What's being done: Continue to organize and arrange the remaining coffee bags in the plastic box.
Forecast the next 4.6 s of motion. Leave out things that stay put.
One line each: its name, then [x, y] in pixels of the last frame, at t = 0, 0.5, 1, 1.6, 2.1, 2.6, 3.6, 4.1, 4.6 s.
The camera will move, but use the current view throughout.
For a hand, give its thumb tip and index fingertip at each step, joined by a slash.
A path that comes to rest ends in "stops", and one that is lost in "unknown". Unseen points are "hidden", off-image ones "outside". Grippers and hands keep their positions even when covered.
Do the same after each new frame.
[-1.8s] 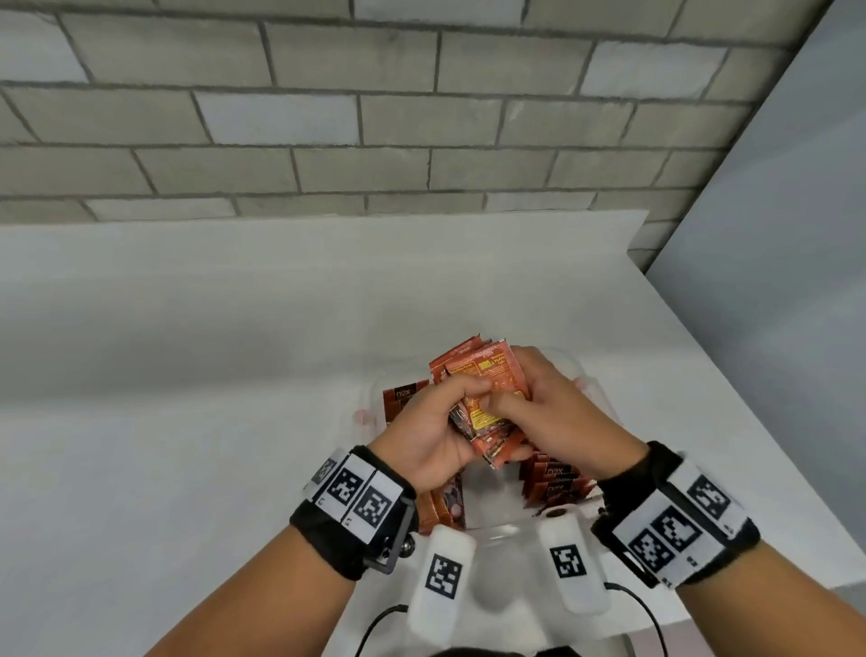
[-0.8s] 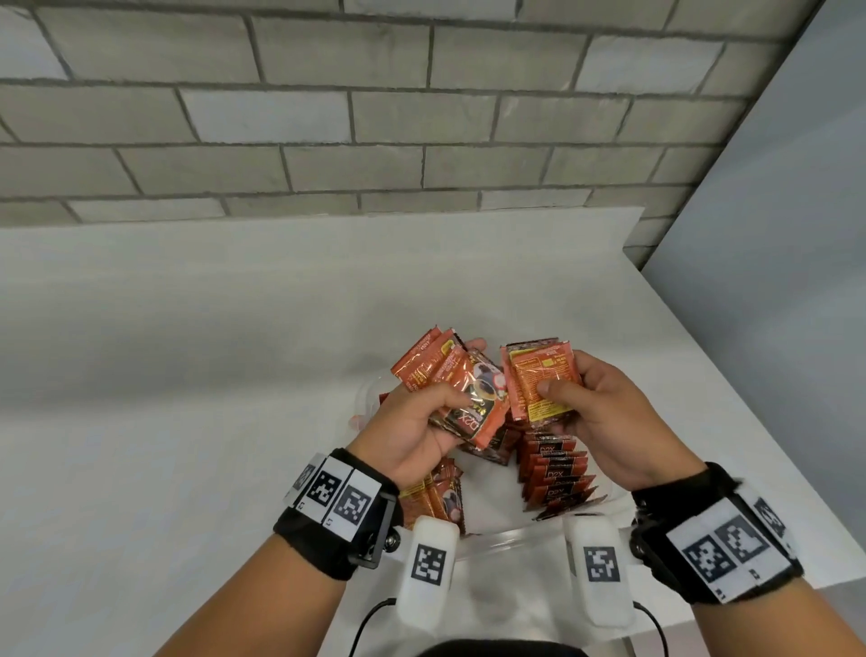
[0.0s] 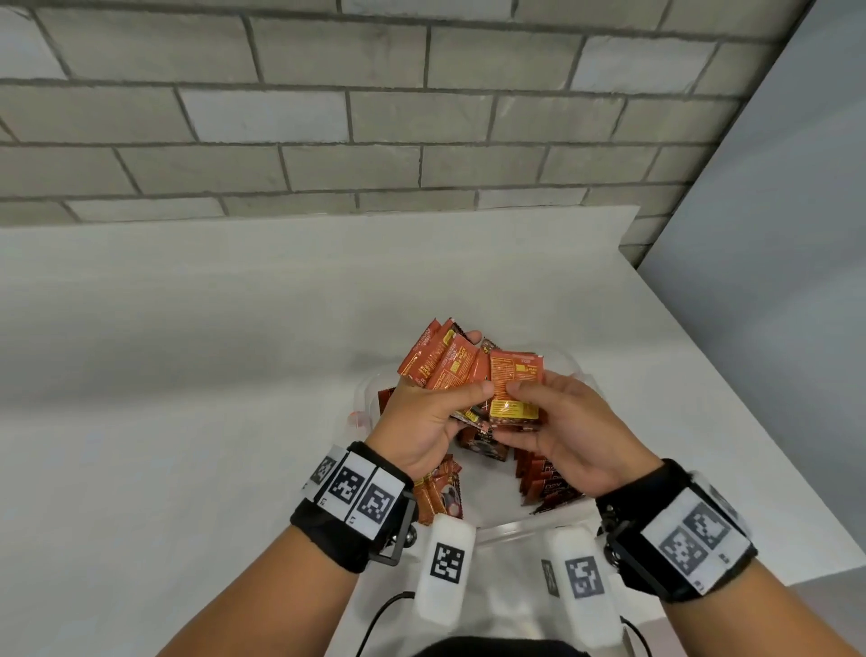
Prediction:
stack of orange coffee sachets: [468, 374] [476, 390] [480, 389] [476, 391] [487, 380] [500, 389] [477, 398] stops
left hand: [491, 387]/[487, 347] [491, 399]/[491, 369] [475, 391]/[491, 366] [472, 387]/[476, 375] [474, 380]/[484, 357] [465, 338]/[508, 374] [504, 389]/[510, 384] [515, 399]/[520, 384] [510, 399]/[517, 390]
right hand: [505, 381]/[491, 370] [528, 387]/[514, 369] [529, 385]/[513, 367] [515, 396]/[499, 378] [514, 386]/[495, 371] [515, 384]/[502, 365] [448, 450]/[449, 323] [467, 452]/[450, 343] [465, 445]/[451, 343]

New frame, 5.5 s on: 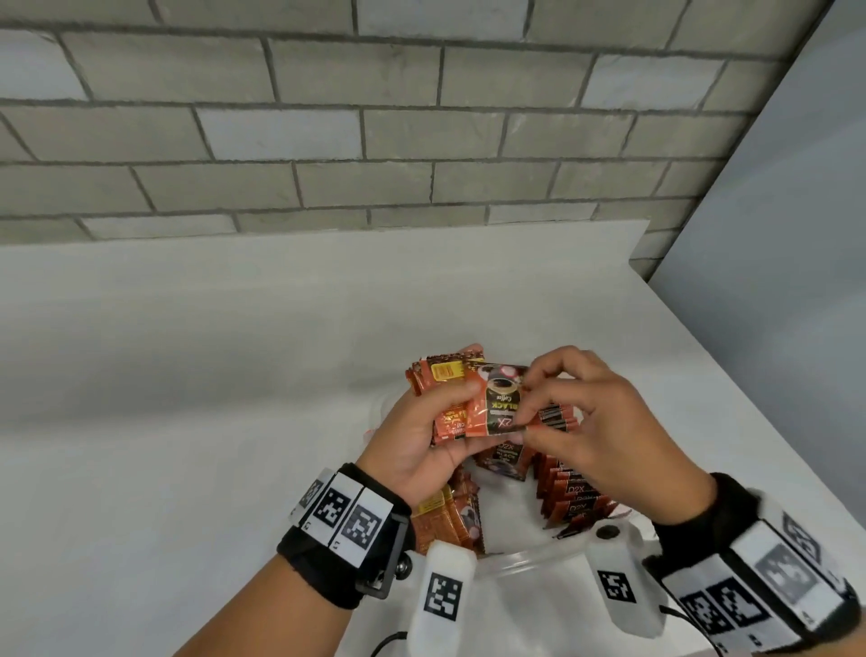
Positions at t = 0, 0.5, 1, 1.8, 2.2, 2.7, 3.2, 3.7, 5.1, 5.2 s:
stack of orange coffee sachets: [444, 389] [448, 382] [445, 377] [394, 404] [389, 402] [390, 403] [394, 406] [449, 416] [384, 391] [385, 396]
orange coffee sachet: [495, 400] [501, 403] [510, 378] [510, 457] [510, 459] [510, 462] [509, 462] hidden hidden hidden
orange coffee sachet: hidden hidden hidden hidden hidden hidden hidden [484, 425] [494, 457] [503, 470]
left hand: [485, 386]/[498, 360] [502, 387]/[507, 368] [492, 397]/[489, 355] [419, 393]/[426, 386] [411, 392]/[423, 386] [409, 390]/[422, 385] [416, 397]/[420, 391] [492, 411]/[506, 398] [412, 365]/[411, 363] [412, 373]/[410, 368]
right hand: [507, 440]/[512, 424] [510, 390]/[497, 363] [537, 376]/[534, 366] [521, 452]/[519, 449] [533, 440]/[537, 445] [527, 445]/[535, 444] [519, 426]/[531, 416] [484, 402]/[480, 377] [515, 453]/[518, 444] [524, 464]/[529, 456]

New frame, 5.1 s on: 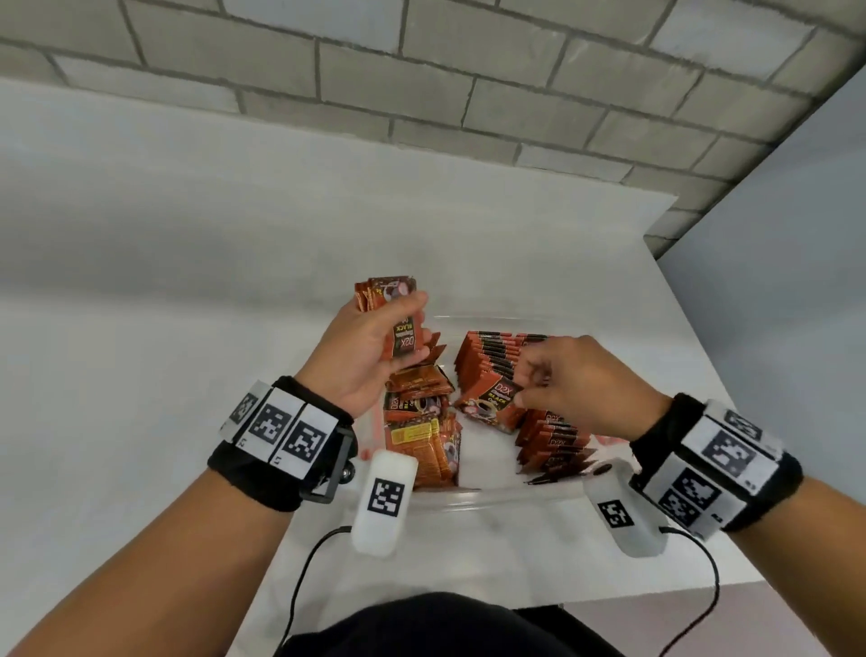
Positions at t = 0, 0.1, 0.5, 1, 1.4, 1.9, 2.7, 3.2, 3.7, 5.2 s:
stack of orange coffee sachets: [392, 314] [391, 320] [390, 323] [391, 323] [389, 324] [442, 339] [472, 330] [471, 325] [460, 332] [404, 341]
orange coffee sachet: [490, 400] [493, 414] [495, 415] [497, 418] [496, 418] [504, 417] [504, 417] [504, 417] hidden hidden
orange coffee sachet: hidden hidden hidden hidden hidden [476, 361] [527, 357] [523, 358] [510, 376] [503, 423]
left hand: [428, 292]/[424, 291] [424, 301]/[422, 296] [421, 305]/[418, 297] [422, 307]/[418, 300] [421, 304]/[420, 302] [495, 342]/[504, 328] [515, 340]/[517, 312] [514, 332]/[515, 313] [501, 343]/[501, 327] [434, 320]/[434, 320]
right hand: [511, 400]/[517, 391] [515, 412]/[522, 405] [518, 403]/[529, 405] [519, 409]/[532, 408] [515, 406]/[529, 399] [500, 341]/[494, 313] [542, 324]/[538, 300] [539, 345]/[532, 314] [517, 356]/[509, 341] [513, 422]/[527, 407]

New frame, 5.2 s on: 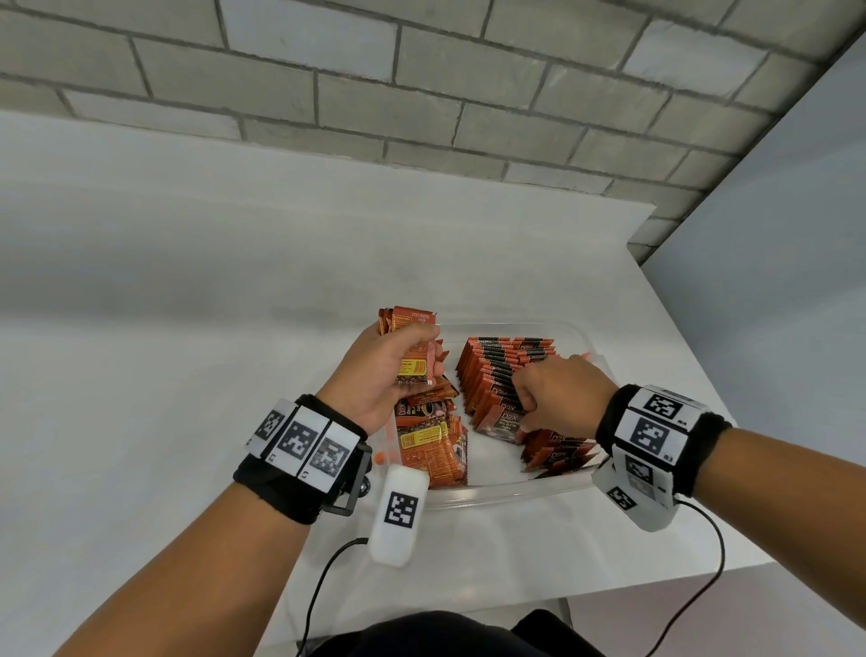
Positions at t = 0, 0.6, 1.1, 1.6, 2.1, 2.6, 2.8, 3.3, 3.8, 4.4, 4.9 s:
stack of orange coffee sachets: [411, 347] [454, 360] [474, 368] [463, 352] [471, 347] [431, 343] [428, 344] [425, 346] [428, 346] stops
orange coffee sachet: hidden [463, 361] [535, 354] [512, 354] [525, 364] [518, 414] [510, 423] [500, 425] stops
left hand: [439, 326]/[439, 326] [481, 344]/[492, 339] [505, 343]/[522, 346] [507, 358]/[513, 345] [513, 371]/[522, 338] [459, 316]/[460, 316] [452, 317]/[455, 319] [448, 320]/[451, 322] [452, 321]/[454, 323] [455, 322]/[457, 324] [447, 332]/[452, 330]
right hand: [516, 422]/[528, 406] [525, 353]/[525, 349] [542, 351]/[548, 324] [536, 365]/[535, 346] [531, 359]/[526, 327] [527, 412]/[523, 404] [521, 425]/[523, 416] [518, 408]/[519, 413] [517, 410]/[520, 412] [515, 415]/[518, 413] [508, 406]/[520, 393]

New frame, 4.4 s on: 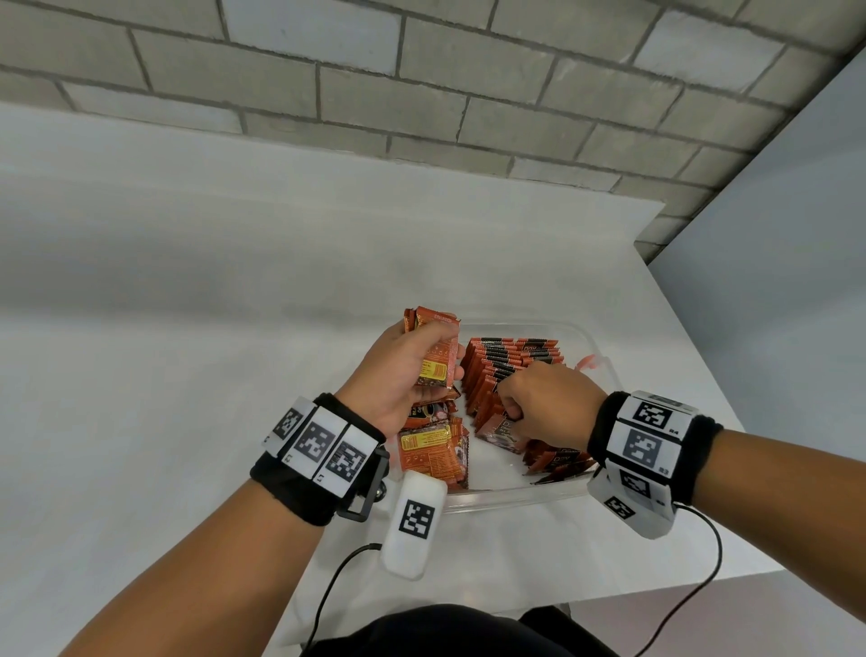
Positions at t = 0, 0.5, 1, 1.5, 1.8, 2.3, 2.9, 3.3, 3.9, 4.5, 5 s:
stack of orange coffee sachets: [433, 347] [433, 350] [466, 351] [456, 331] [459, 333] [434, 335] [418, 338] [420, 339] [422, 343] [452, 355] [451, 340]
orange coffee sachet: hidden hidden [495, 358] [493, 352] [509, 351] [510, 376] [507, 436] [502, 439] [502, 438] [512, 436] [512, 436]
orange coffee sachet: hidden hidden hidden hidden hidden hidden hidden hidden hidden [484, 361] [503, 360]
left hand: [457, 323]/[459, 326] [448, 333]/[454, 331] [512, 348]/[512, 334] [496, 344]/[503, 318] [505, 352]/[511, 335] [472, 318]/[467, 315] [446, 317]/[446, 316] [447, 316]/[447, 313] [449, 320]/[451, 319] [492, 344]/[496, 343] [490, 333]/[498, 328]
right hand: [517, 418]/[520, 416] [511, 409]/[523, 396] [515, 343]/[511, 323] [534, 383]/[524, 348] [531, 351]/[519, 329] [528, 374]/[522, 367] [527, 423]/[531, 425] [525, 420]/[536, 426] [519, 417]/[527, 414] [518, 348]/[515, 325] [512, 389]/[521, 379]

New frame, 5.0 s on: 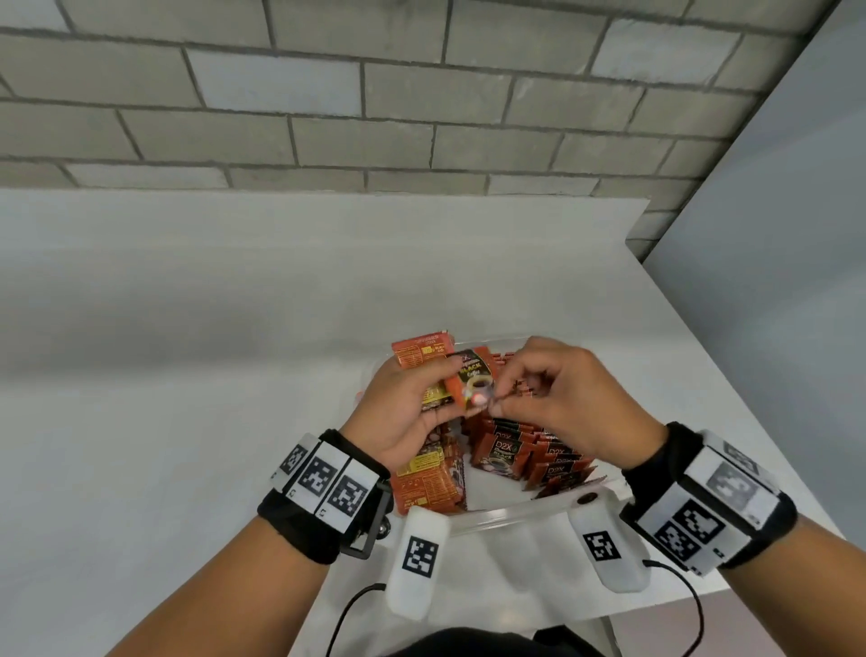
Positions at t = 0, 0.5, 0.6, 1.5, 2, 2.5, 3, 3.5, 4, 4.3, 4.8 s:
stack of orange coffee sachets: [425, 364] [431, 360] [433, 361] [388, 368] [387, 372] [388, 372] [389, 372] [403, 384] hidden hidden hidden
orange coffee sachet: [474, 381] [480, 377] [484, 381] [502, 458] [499, 462] [498, 454] [498, 458] stops
orange coffee sachet: hidden hidden hidden hidden hidden hidden hidden [403, 384] [477, 393] [496, 357] [501, 345]
left hand: [462, 354]/[470, 348] [471, 363]/[475, 339] [473, 364]/[479, 343] [413, 342]/[423, 346] [412, 346]/[421, 348] [414, 348]/[423, 348] [413, 349]/[424, 349] [408, 362]/[430, 365] [465, 363]/[492, 368] [449, 335]/[479, 369] [503, 369]/[498, 349]
right hand: [487, 407]/[495, 396] [505, 370]/[507, 343] [508, 359]/[505, 335] [520, 453]/[524, 452] [518, 447]/[527, 448] [511, 437]/[513, 437] [514, 436]/[524, 438] [529, 377]/[543, 378] [498, 373]/[501, 367] [517, 365]/[527, 363] [518, 367]/[523, 355]

